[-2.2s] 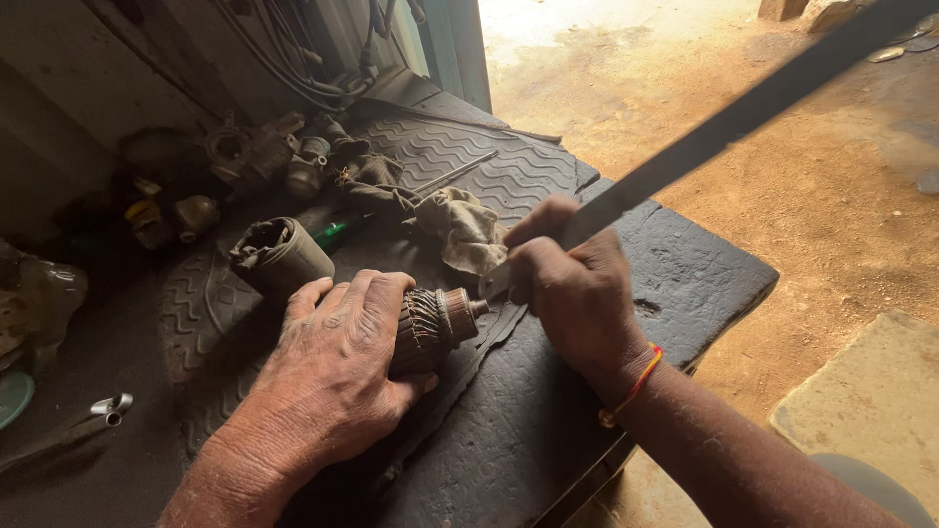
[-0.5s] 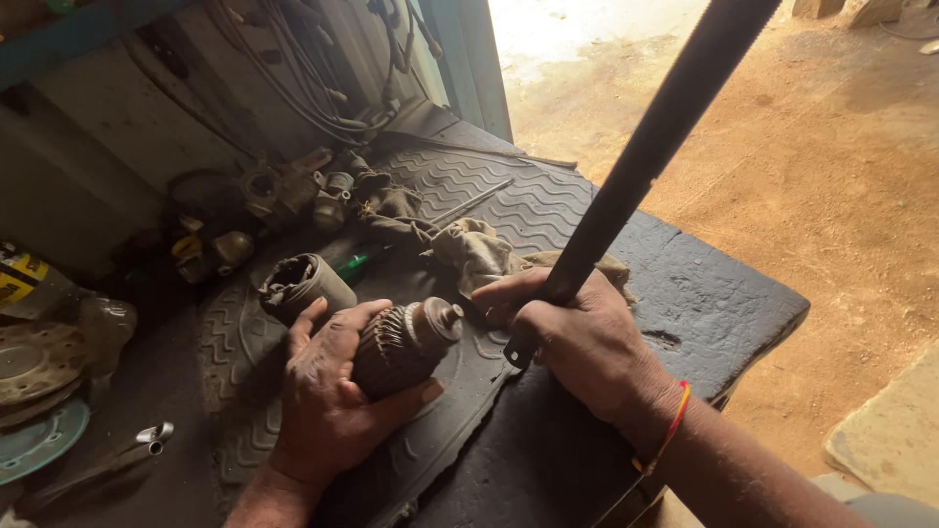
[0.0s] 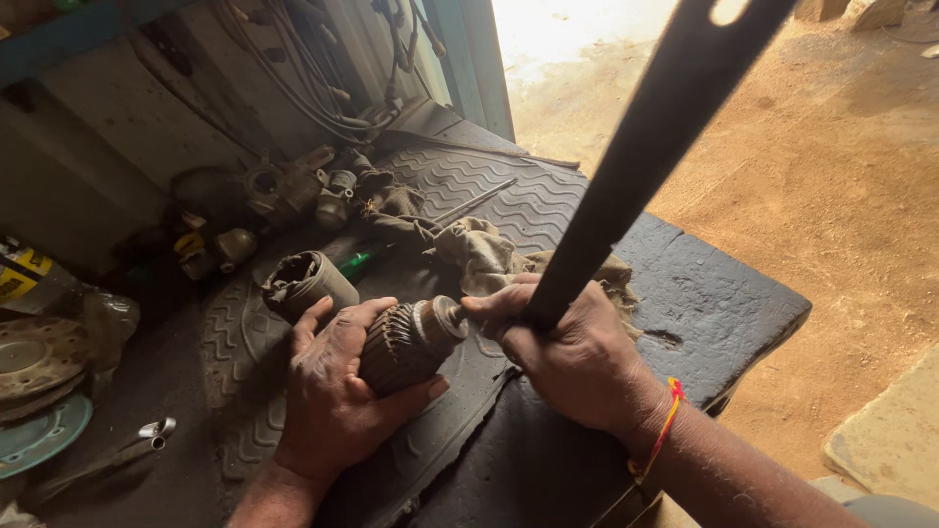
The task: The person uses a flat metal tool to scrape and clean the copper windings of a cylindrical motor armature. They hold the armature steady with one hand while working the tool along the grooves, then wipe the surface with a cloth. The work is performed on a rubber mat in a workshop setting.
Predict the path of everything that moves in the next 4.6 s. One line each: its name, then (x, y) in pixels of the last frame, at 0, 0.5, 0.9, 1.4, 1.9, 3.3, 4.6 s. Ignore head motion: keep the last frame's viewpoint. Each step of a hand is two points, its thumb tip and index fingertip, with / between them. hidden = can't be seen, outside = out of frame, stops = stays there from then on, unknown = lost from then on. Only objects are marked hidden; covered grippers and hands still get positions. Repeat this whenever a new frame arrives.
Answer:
cylindrical motor armature: (406, 345) (433, 336) (433, 325) (432, 316) (426, 328) (427, 329) (422, 319)
long flat metal blade: (638, 161) (740, 213) (747, 225) (764, 202) (754, 208) (762, 186) (758, 215)
left hand: (446, 385)/(393, 302) (468, 386)/(417, 294) (470, 372)/(417, 288) (469, 378)/(414, 273) (455, 375)/(421, 309) (451, 381)/(422, 309) (441, 357)/(410, 281)
right hand: (503, 331)/(468, 312) (535, 257)/(518, 257) (520, 270)/(509, 267) (531, 266)/(517, 260) (519, 264)/(508, 259) (525, 265)/(511, 264) (499, 276)/(495, 270)

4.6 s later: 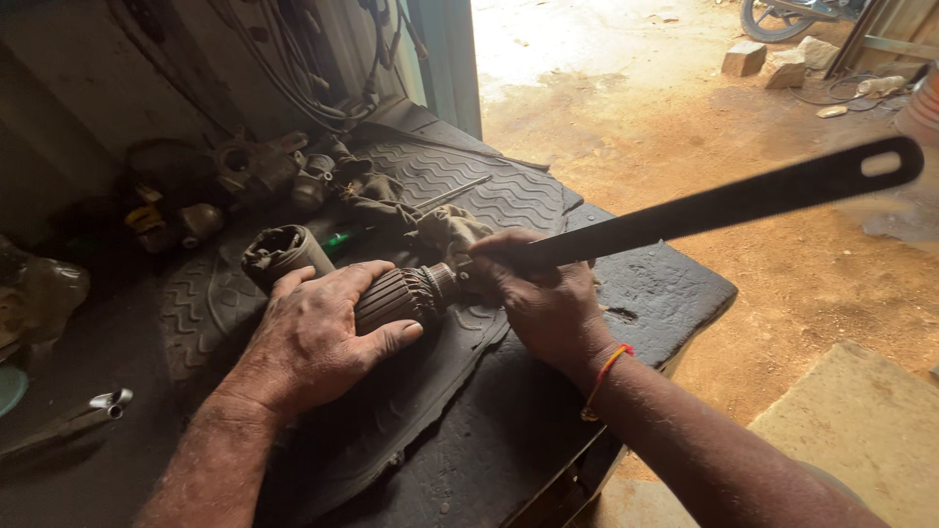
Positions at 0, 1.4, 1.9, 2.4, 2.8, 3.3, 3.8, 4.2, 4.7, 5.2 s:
long flat metal blade: (701, 213) (709, 206) (700, 196) (663, 181) (719, 209) (708, 207) (657, 188) (710, 218) (705, 195) (710, 206)
left hand: (418, 335)/(387, 264) (422, 336)/(387, 272) (421, 328)/(391, 267) (416, 329)/(384, 257) (417, 358)/(399, 292) (427, 348)/(393, 272) (414, 342)/(384, 278) (420, 337)/(391, 276) (417, 365)/(389, 268) (427, 349)/(396, 288)
right hand: (477, 259)/(473, 254) (483, 252)/(474, 247) (492, 254)/(483, 248) (473, 280)/(467, 275) (497, 248)/(489, 246) (490, 249)/(481, 244) (478, 276)/(465, 276) (479, 263)/(473, 252) (497, 253)/(488, 251) (487, 255)/(478, 251)

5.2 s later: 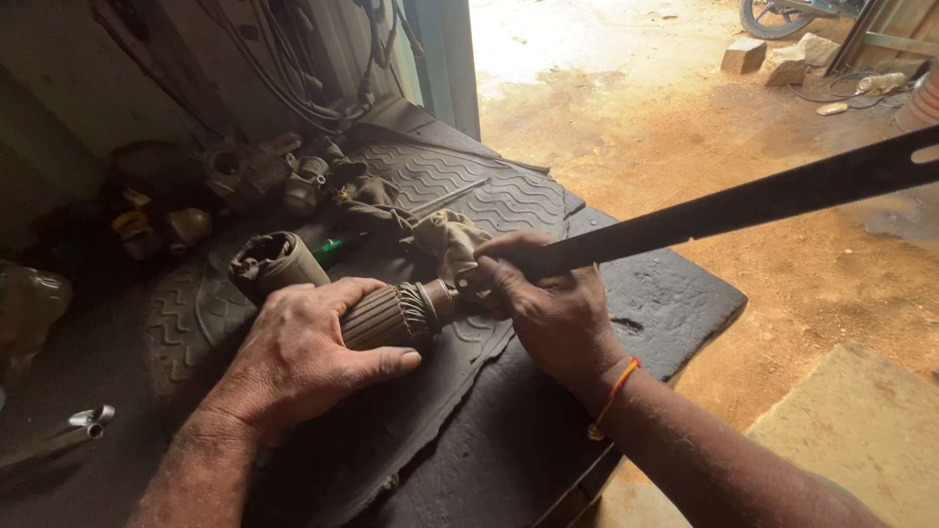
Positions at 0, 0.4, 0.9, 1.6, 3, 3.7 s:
long flat metal blade: (719, 211) (640, 200) (718, 232) (714, 219) (694, 218) (714, 224)
left hand: (425, 361)/(392, 295) (427, 351)/(393, 295) (422, 373)/(386, 279) (412, 343)/(384, 293) (430, 351)/(382, 284) (421, 353)/(384, 269)
right hand: (486, 262)/(477, 258) (467, 292)/(458, 295) (475, 267)/(471, 259) (487, 263)/(480, 260) (480, 272)/(473, 263) (482, 263)/(475, 256)

